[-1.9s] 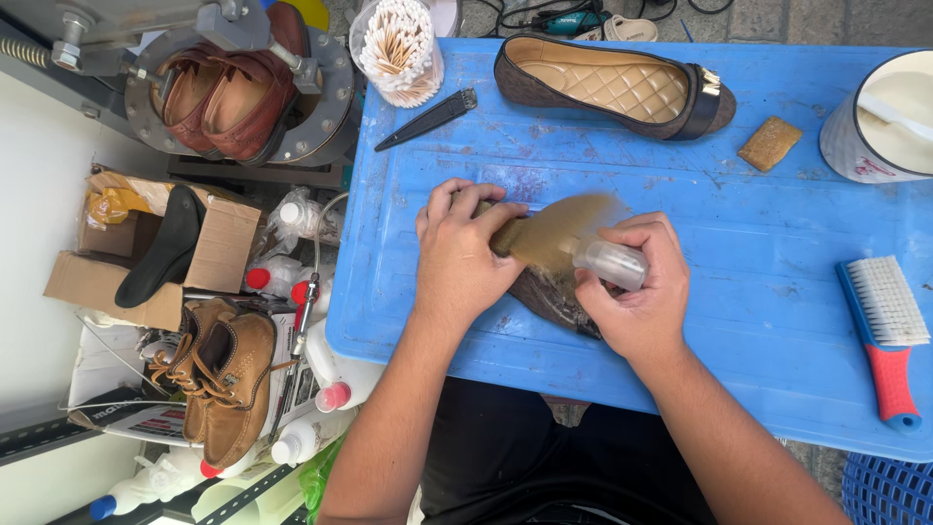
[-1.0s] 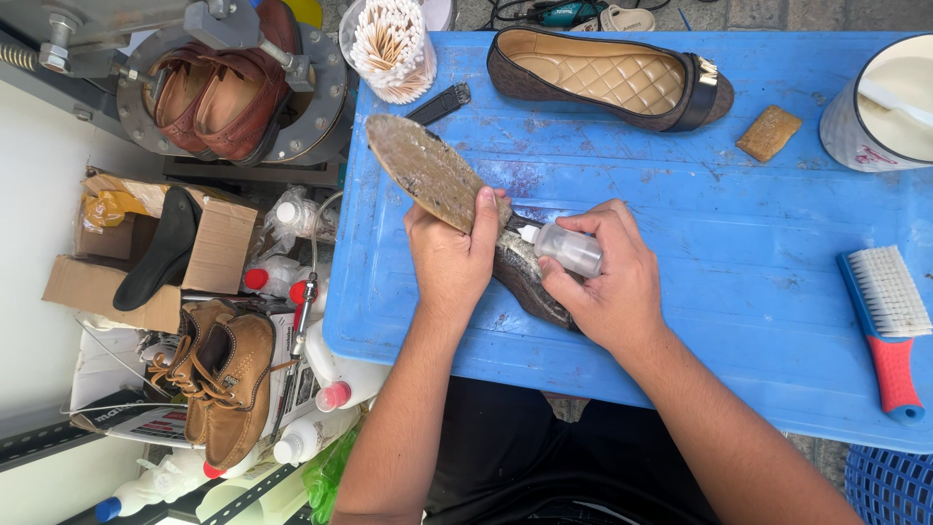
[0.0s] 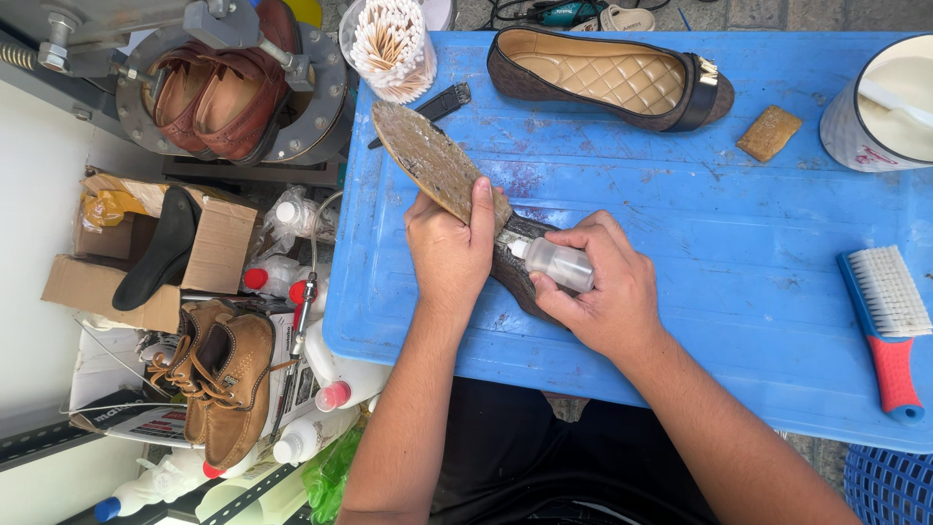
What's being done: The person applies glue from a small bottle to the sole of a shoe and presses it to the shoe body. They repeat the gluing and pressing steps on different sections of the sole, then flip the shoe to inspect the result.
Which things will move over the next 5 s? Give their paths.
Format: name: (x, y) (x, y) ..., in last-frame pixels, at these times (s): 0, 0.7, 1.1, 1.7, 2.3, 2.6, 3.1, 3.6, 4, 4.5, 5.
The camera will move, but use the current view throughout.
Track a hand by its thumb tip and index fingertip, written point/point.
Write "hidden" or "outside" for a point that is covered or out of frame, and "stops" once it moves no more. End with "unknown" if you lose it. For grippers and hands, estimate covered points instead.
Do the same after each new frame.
brown flat shoe with peeling tan sole: (513, 255) (515, 256) (513, 254) (509, 254) (511, 253) (507, 254) (506, 252) (503, 256) (502, 261) (535, 273) (533, 284)
small clear glue bottle: (557, 262) (562, 259) (560, 257) (553, 257) (560, 259) (550, 258) (550, 255) (557, 248) (551, 254) (649, 197) (644, 207)
left hand: (486, 182)/(495, 192) (503, 184)/(495, 199) (490, 181)/(486, 200) (481, 177)/(481, 188) (480, 176)/(479, 190) (477, 175)/(475, 186) (471, 172)/(481, 184) (461, 173)/(480, 188) (470, 177)/(474, 193) (527, 218)/(537, 210) (565, 257)/(556, 228)
right hand: (536, 276)/(553, 238) (546, 274)/(559, 239) (543, 274)/(557, 239) (538, 273)/(552, 239) (542, 274)/(558, 241) (533, 275)/(548, 240) (533, 269)/(550, 237) (536, 259)/(561, 231) (535, 263)/(560, 234) (637, 209)/(693, 157) (535, 356)/(568, 261)

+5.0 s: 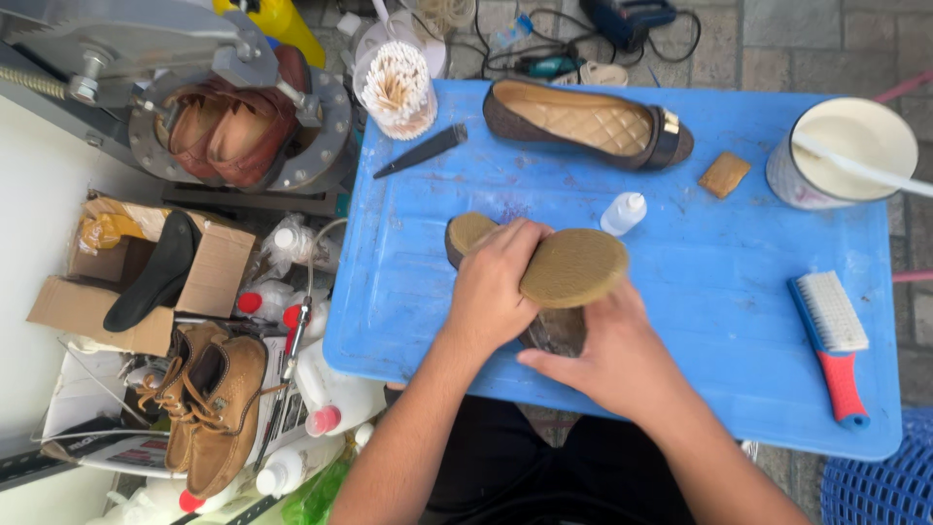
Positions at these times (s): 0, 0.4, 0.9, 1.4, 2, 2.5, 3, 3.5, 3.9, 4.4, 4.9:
brown flat shoe with peeling tan sole: (528, 292) (522, 287) (513, 275) (514, 276) (513, 274) (514, 274) (525, 282) (523, 272) (518, 265) (513, 266) (511, 268)
small clear glue bottle: (624, 213) (624, 213) (624, 213) (624, 213) (624, 213) (624, 213) (624, 213) (616, 228) (587, 249) (567, 261) (567, 264)
left hand: (556, 268)/(548, 242) (499, 222)/(532, 244) (453, 194)/(506, 219) (452, 189)/(502, 214) (440, 186)/(490, 209) (435, 187)/(487, 207) (462, 191)/(512, 213) (461, 185)/(512, 207) (444, 179)/(498, 198) stops
right hand: (529, 359)/(559, 273) (518, 324)/(539, 272) (517, 320)/(538, 257) (518, 322)/(544, 262) (520, 323)/(547, 261) (521, 323)/(547, 262) (599, 246)/(675, 191) (591, 239)/(643, 216) (571, 265)/(593, 226) (562, 281)/(557, 233) (556, 278)/(576, 243)

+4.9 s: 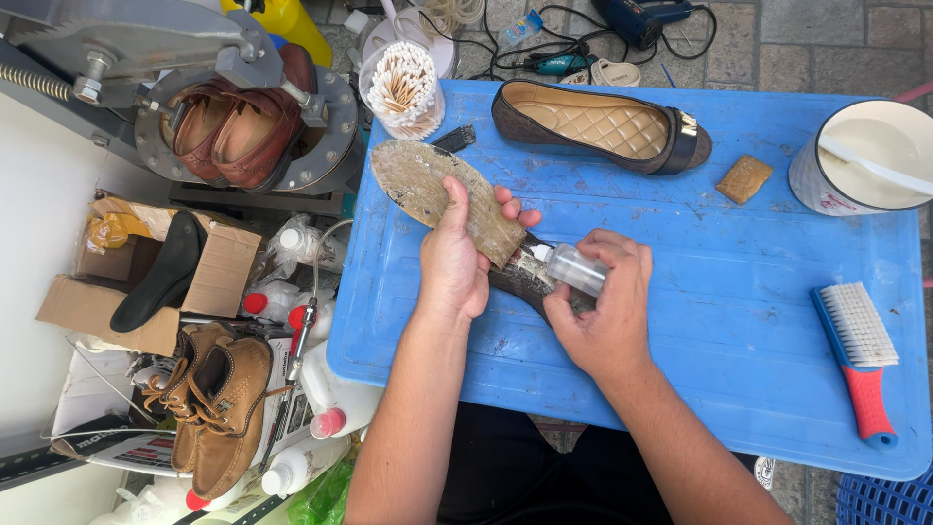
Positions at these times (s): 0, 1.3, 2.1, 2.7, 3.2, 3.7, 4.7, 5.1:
brown flat shoe with peeling tan sole: (516, 270) (513, 265) (513, 264) (556, 285) (545, 279) (533, 273) (504, 330) (503, 332)
small clear glue bottle: (574, 268) (575, 267) (574, 271) (660, 232) stops
left hand: (444, 177)/(503, 197) (419, 183)/(474, 194) (426, 179)/(474, 190) (575, 235)/(575, 190) (538, 208)/(553, 178) (490, 191)/(522, 174) (474, 303)/(412, 267) (520, 296)/(477, 250)
right hand: (563, 282)/(584, 246) (564, 277)/(587, 250) (558, 281)/(584, 253) (651, 247)/(709, 208) (569, 369)/(616, 283) (590, 375)/(635, 313) (528, 298)/(523, 281) (591, 350)/(544, 315)

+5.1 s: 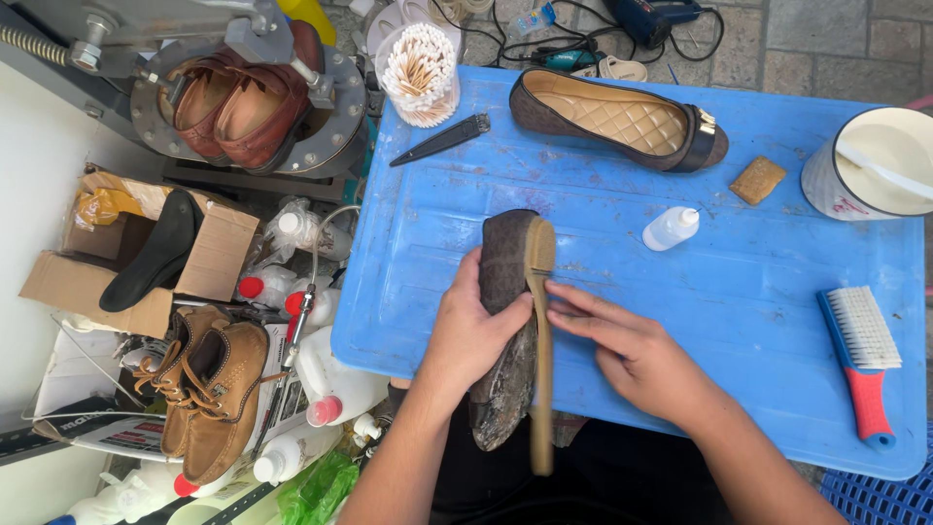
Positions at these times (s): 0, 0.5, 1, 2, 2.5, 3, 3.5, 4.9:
brown flat shoe with peeling tan sole: (510, 327) (536, 325) (539, 320) (534, 308) (544, 314) (517, 323) (516, 321) (496, 253)
left hand: (530, 292)/(486, 242) (576, 317)/(542, 292) (572, 302)/(561, 273) (563, 300)/(566, 273) (575, 305)/(565, 270) (541, 320)/(546, 291) (534, 332)/(554, 298) (525, 302)/(518, 280)
right hand: (598, 348)/(554, 312) (572, 324)/(592, 276) (574, 313)/(592, 297) (581, 298)/(602, 299) (572, 303)/(600, 281) (560, 313)/(588, 317) (572, 324)/(592, 342) (517, 373)/(512, 333)

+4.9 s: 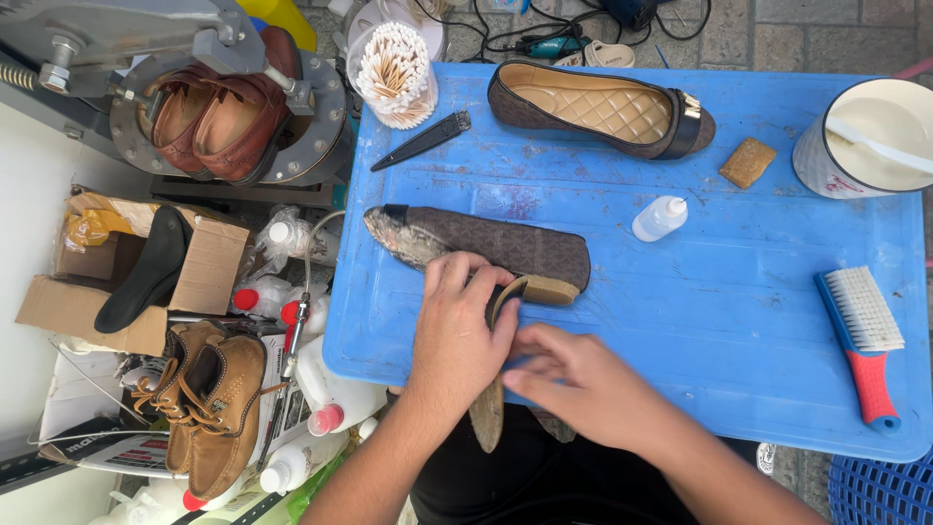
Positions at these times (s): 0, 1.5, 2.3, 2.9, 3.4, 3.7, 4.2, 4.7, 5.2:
brown flat shoe with peeling tan sole: (481, 255) (513, 302) (517, 288) (522, 286) (524, 281) stops
small clear glue bottle: (660, 217) (660, 217) (660, 217) (660, 217) (658, 220) (663, 287) (651, 299) (641, 304) (644, 305)
left hand: (514, 303)/(506, 281) (483, 352)/(518, 275) (559, 291)/(554, 271) (564, 280)/(553, 270) (571, 273)/(552, 264) (568, 271)/(548, 272) (561, 268)/(549, 268) (560, 267)/(551, 261) (556, 264)/(553, 256)
right hand: (510, 376)/(505, 335) (579, 316)/(575, 247) (573, 315)/(582, 252) (584, 320)/(602, 244) (643, 241)/(666, 197) (645, 314)/(652, 256) (627, 320)/(645, 272) (618, 319)/(638, 271) (618, 319)/(638, 271)

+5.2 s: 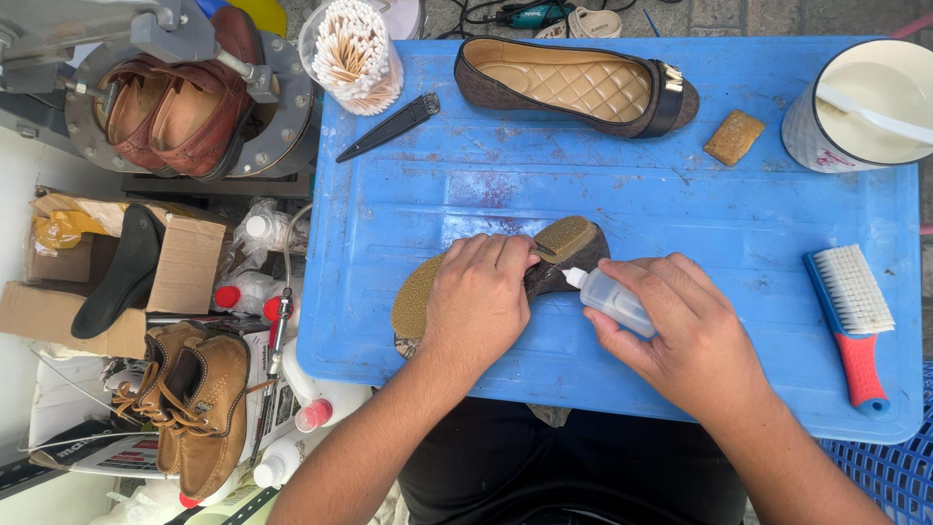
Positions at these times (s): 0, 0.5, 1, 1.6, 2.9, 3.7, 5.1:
brown flat shoe with peeling tan sole: (500, 279) (500, 279) (502, 281) (499, 273) (511, 309) (488, 298) (489, 301)
small clear glue bottle: (614, 300) (602, 296) (661, 211) stops
left hand: (527, 258)/(523, 250) (527, 260)/(524, 252) (533, 259)/(524, 249) (525, 262)/(513, 231) (518, 244)/(516, 249) (519, 274)/(516, 210) (512, 256)/(521, 233)
right hand: (589, 315)/(607, 265) (582, 313)/(597, 265) (651, 233)/(672, 185) (579, 312)/(565, 283) (543, 288)/(544, 255) (499, 306)/(556, 197) (508, 301)/(547, 208)

